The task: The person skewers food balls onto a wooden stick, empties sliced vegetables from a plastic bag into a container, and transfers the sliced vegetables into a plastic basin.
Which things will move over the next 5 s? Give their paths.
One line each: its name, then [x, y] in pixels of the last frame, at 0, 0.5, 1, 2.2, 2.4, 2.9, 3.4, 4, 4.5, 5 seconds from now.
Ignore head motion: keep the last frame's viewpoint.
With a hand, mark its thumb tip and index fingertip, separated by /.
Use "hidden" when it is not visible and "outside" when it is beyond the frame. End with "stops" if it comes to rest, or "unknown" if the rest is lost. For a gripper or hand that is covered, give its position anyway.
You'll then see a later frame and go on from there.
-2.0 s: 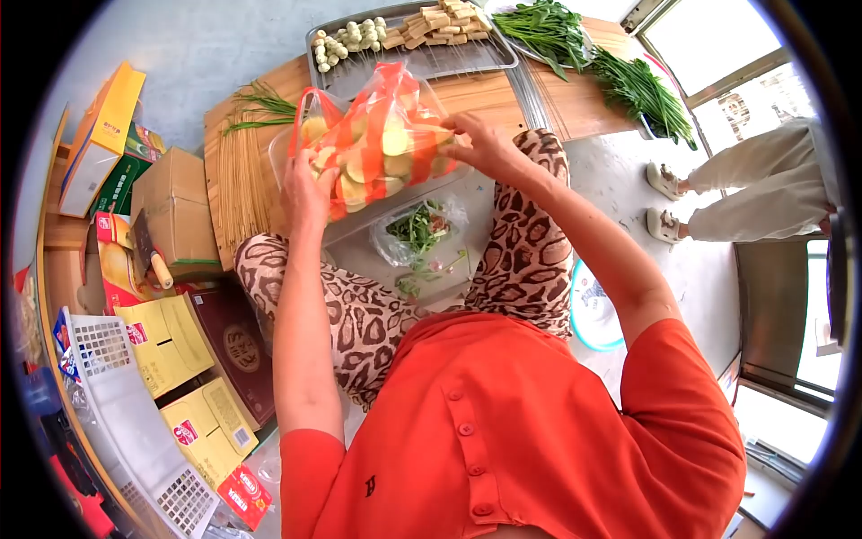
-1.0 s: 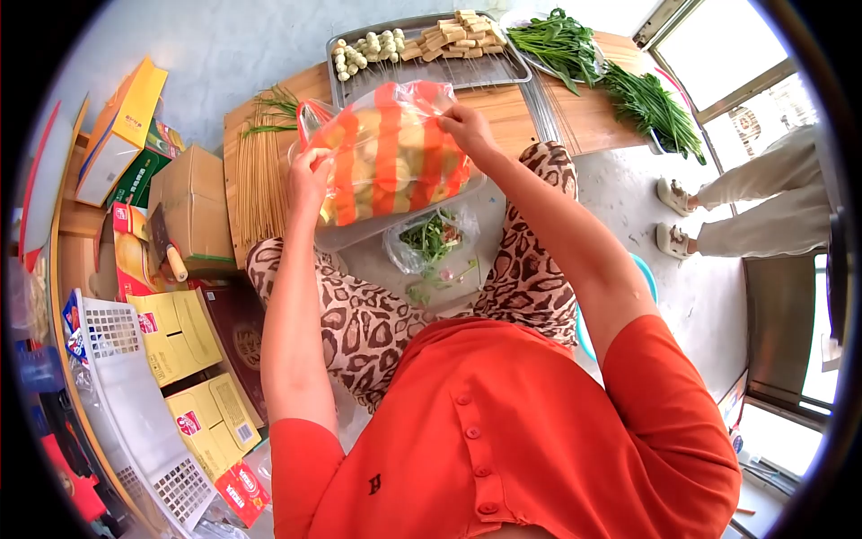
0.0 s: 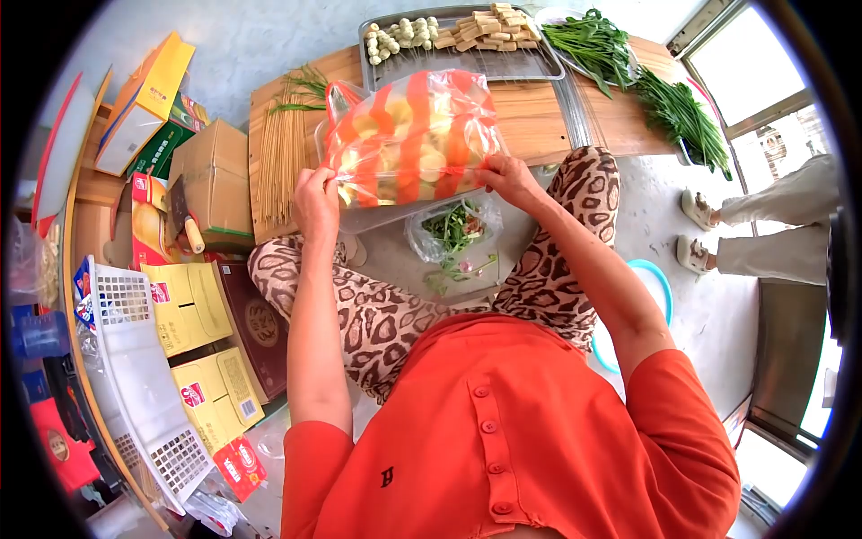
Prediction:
orange striped plastic bag: [408, 139] [399, 126] [405, 101] [369, 103] [367, 123] [358, 176] [345, 173] [317, 142] [309, 133] [286, 110]
left hand: [335, 182]/[330, 173] [294, 126]/[297, 123] [308, 43]/[305, 36] [309, 78]/[310, 63] [315, 117]/[318, 99] [326, 192]/[330, 169] [321, 197]/[320, 173] [280, 151]/[278, 132] [254, 146]/[264, 126] [334, 102]/[317, 84]
right hand: [479, 174]/[485, 178] [487, 102]/[481, 117] [460, 24]/[447, 42] [477, 112]/[474, 105] [449, 102]/[451, 86] [438, 105]/[432, 96] [412, 92]/[408, 89] [372, 55]/[370, 60] [404, 52]/[399, 57] [325, 87]/[318, 91]

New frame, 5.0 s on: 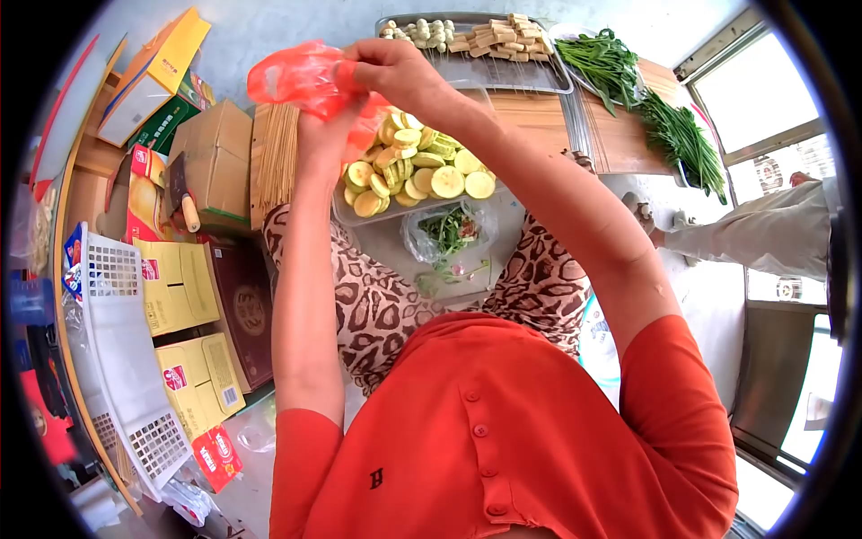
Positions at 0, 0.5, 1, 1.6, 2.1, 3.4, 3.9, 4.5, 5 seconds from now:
orange striped plastic bag: [317, 88] [291, 73] [200, 285] [286, 327] stops
left hand: [360, 89]/[343, 69] [263, 61]/[247, 48] [192, 285]/[180, 282] [251, 290]/[244, 286] [310, 180]/[308, 161] [361, 138]/[342, 124] [479, 209]/[495, 176] stops
right hand: [352, 72]/[344, 75] [447, 131]/[441, 125] [470, 151]/[461, 152] [481, 150]/[473, 151] [490, 159]/[481, 159] [498, 151]/[503, 140] [521, 135]/[515, 129] [546, 127]/[528, 123] [621, 266]/[615, 260]

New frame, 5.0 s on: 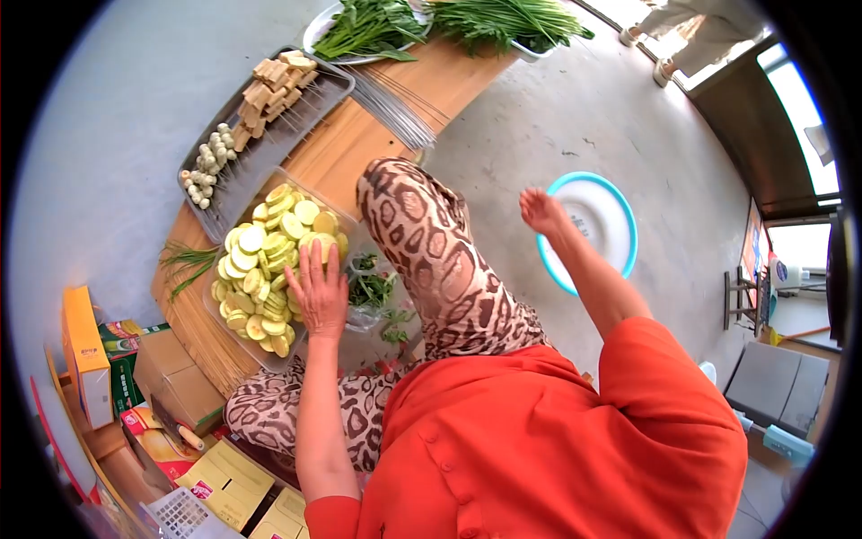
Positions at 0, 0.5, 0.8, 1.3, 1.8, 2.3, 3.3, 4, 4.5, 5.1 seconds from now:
white plastic basin with blue rim: [589, 233] [587, 234] [591, 234] [597, 221] [582, 176] [360, 41] [149, 278] [166, 267] stops
left hand: [345, 278]/[334, 247] [346, 275]/[338, 243] [341, 277]/[334, 243] [333, 278]/[327, 251] [320, 290]/[303, 266] [193, 345]/[177, 333] [174, 371]/[182, 351] [173, 346]/[178, 331] [181, 353]/[186, 335] [188, 334]/[194, 319]
right hand: [535, 190]/[525, 190] [553, 263]/[542, 270] [562, 263]/[548, 268] [592, 235]/[577, 236] [606, 195]/[595, 199] [462, 110]/[441, 122] [157, 287]/[166, 289] [227, 246]/[233, 253] [417, 122]/[419, 124] [416, 120]/[424, 109]

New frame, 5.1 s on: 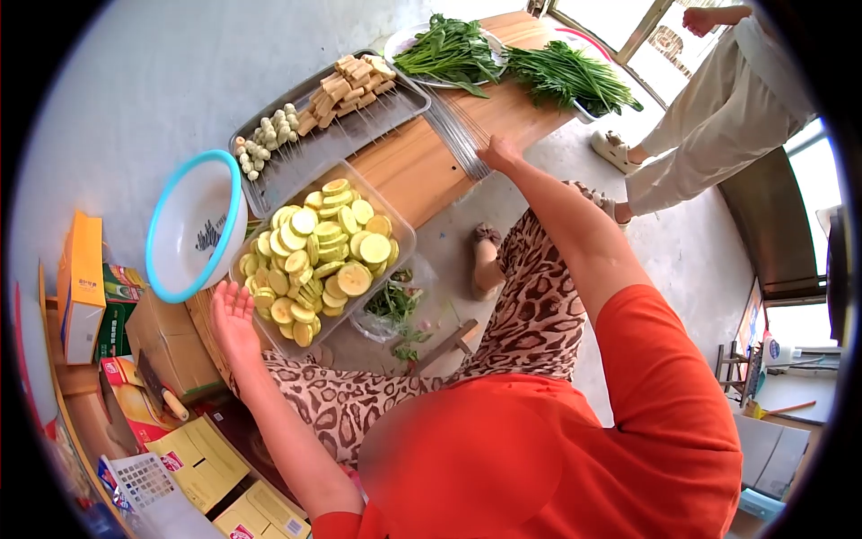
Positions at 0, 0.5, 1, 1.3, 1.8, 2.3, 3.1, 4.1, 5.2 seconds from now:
left hand: [215, 295]/[223, 282] [218, 290]/[226, 280] [217, 290]/[224, 281] [216, 291]/[222, 282] [222, 284]/[233, 272] [235, 286]/[251, 273] [212, 270]/[220, 262] [211, 270]/[220, 258] [205, 273]/[210, 264]
right hand: [483, 152]/[490, 145] [488, 150]/[492, 147] [483, 156]/[485, 156] [458, 156]/[463, 162] [399, 290]/[404, 293] [375, 340]/[378, 338] [431, 218]/[432, 222] [440, 206]/[440, 209] [395, 237]/[398, 234]

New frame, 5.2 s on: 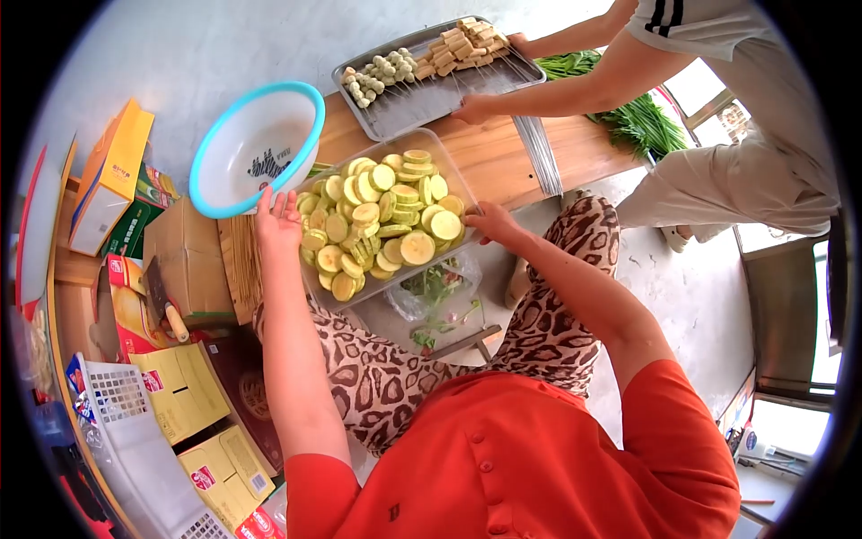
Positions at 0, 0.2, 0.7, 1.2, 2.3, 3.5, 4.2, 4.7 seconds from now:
white plastic basin with blue rim: [257, 150] [257, 150] [257, 150] [257, 150] [257, 150] [257, 150] [258, 150] [282, 93]
left hand: [264, 194]/[269, 187] [263, 193]/[269, 186] [242, 208]/[254, 202] [237, 215]/[250, 209] [190, 323]/[198, 302] [283, 181]/[284, 181] [237, 194]/[247, 204] [260, 150]/[264, 155]
right hand: [466, 219]/[466, 218] [466, 219]/[467, 217] [468, 223]/[464, 226] [466, 214]/[454, 227] [472, 213]/[464, 227] [529, 177]/[521, 182] [511, 170]/[511, 159] [476, 191]/[478, 185]

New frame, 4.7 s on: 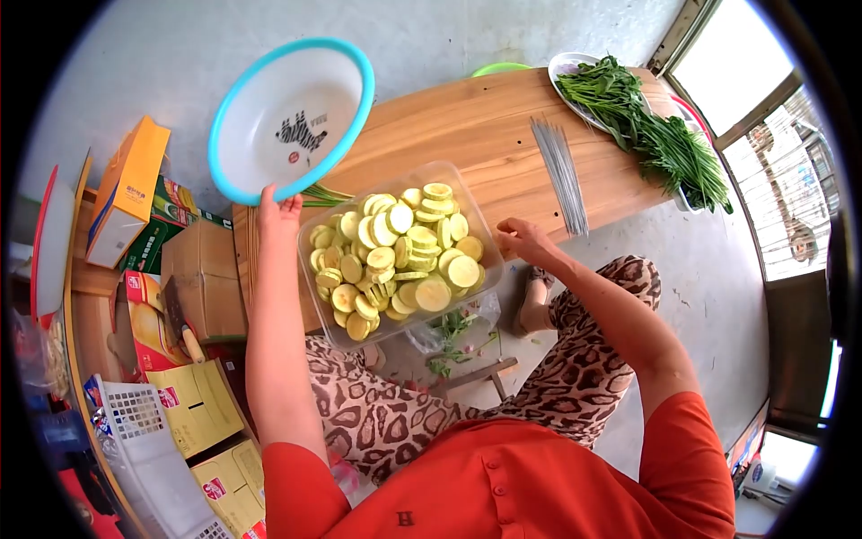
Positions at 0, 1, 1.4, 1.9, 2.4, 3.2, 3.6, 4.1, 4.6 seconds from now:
clear rectangular plastic container: [400, 255] [431, 279] [431, 277] [476, 300] [526, 298] [570, 283] [514, 230] [460, 170] [420, 154]
white plastic basin with blue rim: [292, 121] [371, 121] [371, 121] [371, 121] [370, 132] [384, 233] [362, 243] stops
pile of zucchini slices: [395, 256] [425, 279] [426, 276] [474, 295] [526, 293] [569, 277] [507, 223] [434, 194] [370, 232]
left hand: [271, 183]/[277, 187] [318, 232]/[311, 227] [338, 276]/[342, 275] [362, 227]/[349, 212] [371, 198]/[377, 182] [375, 316]/[381, 300] [411, 285]/[427, 276] [438, 261]/[453, 255] [444, 243]/[454, 239]
right hand: [500, 236]/[502, 227] [523, 303]/[514, 290] [512, 295]/[503, 289] [552, 345]/[538, 331] [580, 379]/[573, 351] [644, 364]/[631, 331] [625, 272]/[611, 259] [556, 160]/[552, 164] [404, 174]/[440, 139]

